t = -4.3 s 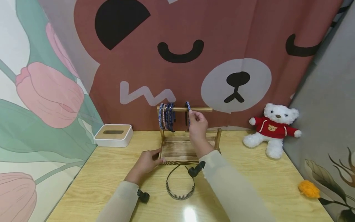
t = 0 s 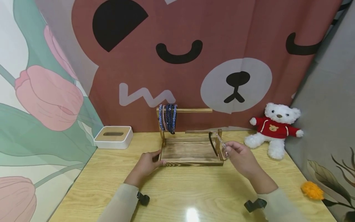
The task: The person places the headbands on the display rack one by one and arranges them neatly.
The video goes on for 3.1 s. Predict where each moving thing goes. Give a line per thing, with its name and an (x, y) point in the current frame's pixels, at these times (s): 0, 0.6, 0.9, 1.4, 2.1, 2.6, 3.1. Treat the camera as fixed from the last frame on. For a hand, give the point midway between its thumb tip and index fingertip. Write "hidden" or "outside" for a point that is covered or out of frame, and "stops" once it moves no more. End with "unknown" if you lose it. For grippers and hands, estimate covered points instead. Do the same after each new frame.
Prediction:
toothed headband with pale beads: (218, 146) (252, 122) (247, 120) (227, 113) (198, 113) (182, 116) (179, 117)
right hand: (226, 149) (259, 123) (255, 121) (235, 114) (201, 114) (183, 117) (180, 118)

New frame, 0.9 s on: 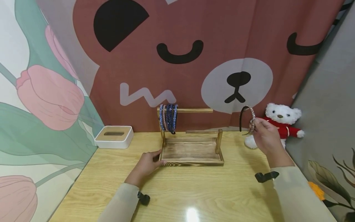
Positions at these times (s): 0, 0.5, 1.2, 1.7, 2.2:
toothed headband with pale beads: (248, 120) (228, 113) (198, 113) (182, 116) (179, 117)
right hand: (256, 121) (236, 114) (201, 114) (184, 117) (181, 118)

